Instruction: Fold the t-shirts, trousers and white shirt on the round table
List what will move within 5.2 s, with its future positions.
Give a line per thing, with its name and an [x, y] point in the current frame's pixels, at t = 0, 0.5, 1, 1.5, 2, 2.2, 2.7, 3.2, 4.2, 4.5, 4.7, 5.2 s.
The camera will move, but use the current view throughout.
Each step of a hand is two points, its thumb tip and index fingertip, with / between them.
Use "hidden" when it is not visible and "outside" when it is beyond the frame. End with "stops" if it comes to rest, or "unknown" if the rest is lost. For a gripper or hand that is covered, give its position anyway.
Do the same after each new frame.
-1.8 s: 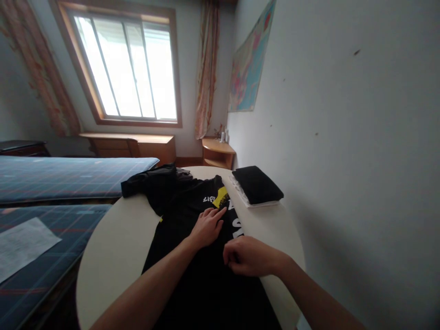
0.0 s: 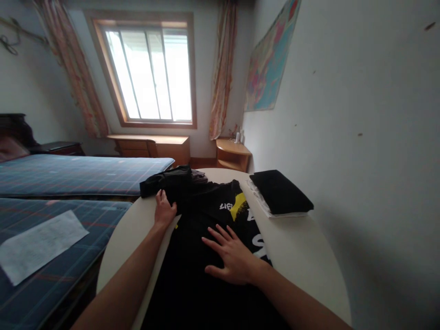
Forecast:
black t-shirt with yellow and white print: [208, 249] [218, 247] [224, 242] [227, 237] [224, 238] [224, 238] [218, 243] [219, 243] [214, 236] stops
left hand: [174, 201]/[165, 189] [168, 200]/[166, 186] [170, 200]/[169, 186] [170, 201]/[170, 187] [170, 199]/[170, 186] [172, 197]/[173, 182] [194, 206]/[195, 197] [185, 225]/[191, 220] [180, 221]/[187, 221] [186, 216]/[184, 221] [183, 218]/[183, 217] [190, 216]/[188, 215]
right hand: [205, 273]/[201, 239] [226, 302]/[214, 256] [191, 249]/[181, 240] [183, 226]/[183, 227] [176, 249]/[176, 226] [176, 254]/[181, 229] [212, 210]/[214, 199] [211, 214]/[211, 216] [200, 183]/[199, 185] [198, 191]/[196, 189] [191, 201]/[193, 195] [190, 194]/[196, 194]

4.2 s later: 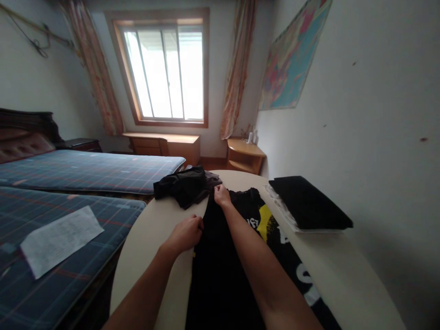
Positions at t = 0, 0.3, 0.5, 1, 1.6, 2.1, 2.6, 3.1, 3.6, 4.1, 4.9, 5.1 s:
black t-shirt with yellow and white print: [232, 249] [233, 250] [235, 252] [237, 252] [238, 251] [257, 255] [260, 258] [255, 252] [254, 246] [257, 261] [267, 267] [268, 267]
left hand: [196, 230]/[203, 230] [202, 224]/[199, 229] [199, 227]/[198, 224] [207, 225]/[204, 224] [216, 226]/[214, 224] [243, 251]/[253, 237] [248, 262]/[252, 241] [238, 246]/[238, 229] [235, 249]/[231, 242] [251, 264]/[250, 248] [261, 318]/[263, 286] [266, 319]/[271, 302]
right hand: [216, 187]/[214, 189] [213, 197]/[211, 193] [206, 207]/[208, 200] [205, 200]/[211, 199] [214, 201]/[214, 194] [240, 202]/[235, 194] [239, 223]/[237, 212] [239, 206]/[239, 198] [242, 200]/[243, 194] [253, 242]/[252, 223] [256, 240]/[250, 238] [262, 238]/[254, 236]

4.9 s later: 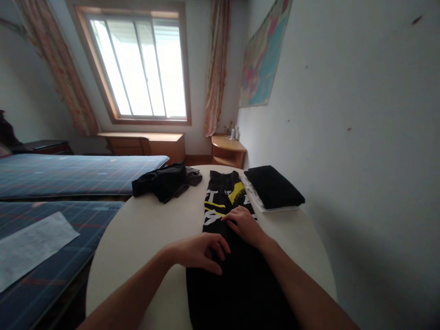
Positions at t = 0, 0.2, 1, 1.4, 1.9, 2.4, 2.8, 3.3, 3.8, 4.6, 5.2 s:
left hand: [222, 276]/[228, 254] [224, 275]/[234, 265] [207, 225]/[211, 217] [205, 223]/[210, 213] [239, 277]/[248, 273] [250, 287]/[253, 286] [252, 286]/[255, 284] [250, 292]/[251, 293] [250, 298]/[253, 297] [238, 283]/[253, 264] [246, 295]/[249, 294]
right hand: [228, 221]/[223, 220] [233, 219]/[226, 218] outside/[195, 318] outside [240, 230]/[235, 230] [236, 226]/[237, 222] [236, 220]/[233, 217] [234, 218]/[231, 220] [231, 210]/[229, 212] [230, 200]/[228, 197] [233, 217]/[228, 208]

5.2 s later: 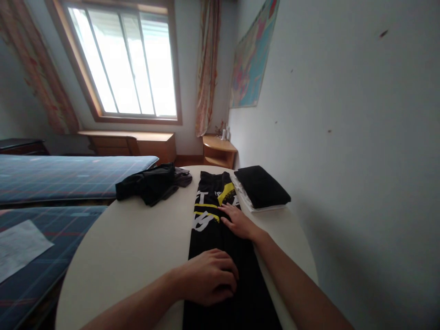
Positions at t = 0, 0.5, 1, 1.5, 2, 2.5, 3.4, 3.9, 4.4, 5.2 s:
left hand: [234, 298]/[236, 296] [231, 313]/[243, 296] [217, 256]/[225, 236] [212, 275]/[223, 247] [209, 232]/[206, 214] [209, 234]/[204, 214] unknown
right hand: [222, 218]/[217, 209] [220, 228]/[216, 217] [223, 222]/[217, 210] [220, 225]/[216, 215] [214, 199]/[213, 193] [205, 184]/[205, 180] [199, 182]/[198, 176] [195, 184]/[195, 180] [219, 188]/[221, 185] [220, 181]/[223, 174]

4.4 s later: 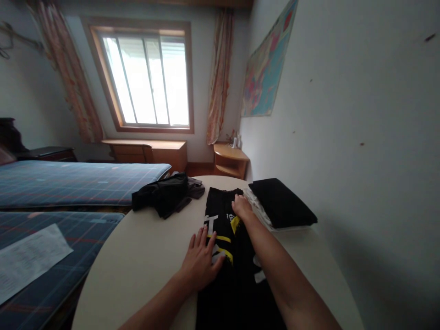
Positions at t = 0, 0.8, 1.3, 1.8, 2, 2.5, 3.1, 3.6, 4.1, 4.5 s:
right hand: [233, 201]/[235, 198] [234, 194]/[236, 186] [227, 197]/[231, 194] [236, 189]/[236, 192] [235, 191]/[235, 192] [237, 192]/[234, 189] [240, 191]/[237, 190] [241, 190]/[238, 192] [234, 190]/[236, 188] [227, 208]/[227, 201]

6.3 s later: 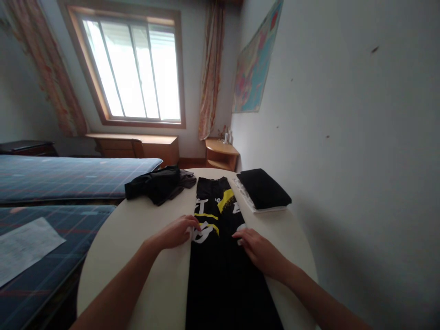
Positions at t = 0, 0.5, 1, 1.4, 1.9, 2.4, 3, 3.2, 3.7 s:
black t-shirt with yellow and white print: [220, 244] [221, 245] [223, 237] [221, 224] [222, 221] [222, 222] [215, 237] stops
left hand: [189, 235]/[202, 234] [191, 256]/[198, 251] [202, 225]/[203, 227] [197, 208]/[197, 207] [197, 211]/[197, 204] [198, 221]/[199, 211] [193, 226]/[193, 225] [200, 241]/[198, 240] [211, 291]/[211, 287]
right hand: [243, 242]/[231, 237] [254, 254]/[247, 253] [250, 231]/[245, 232] [244, 209]/[239, 206] [241, 209]/[241, 204] [240, 220]/[239, 209] [237, 232]/[236, 231] [232, 247]/[233, 247] [227, 262]/[227, 259]

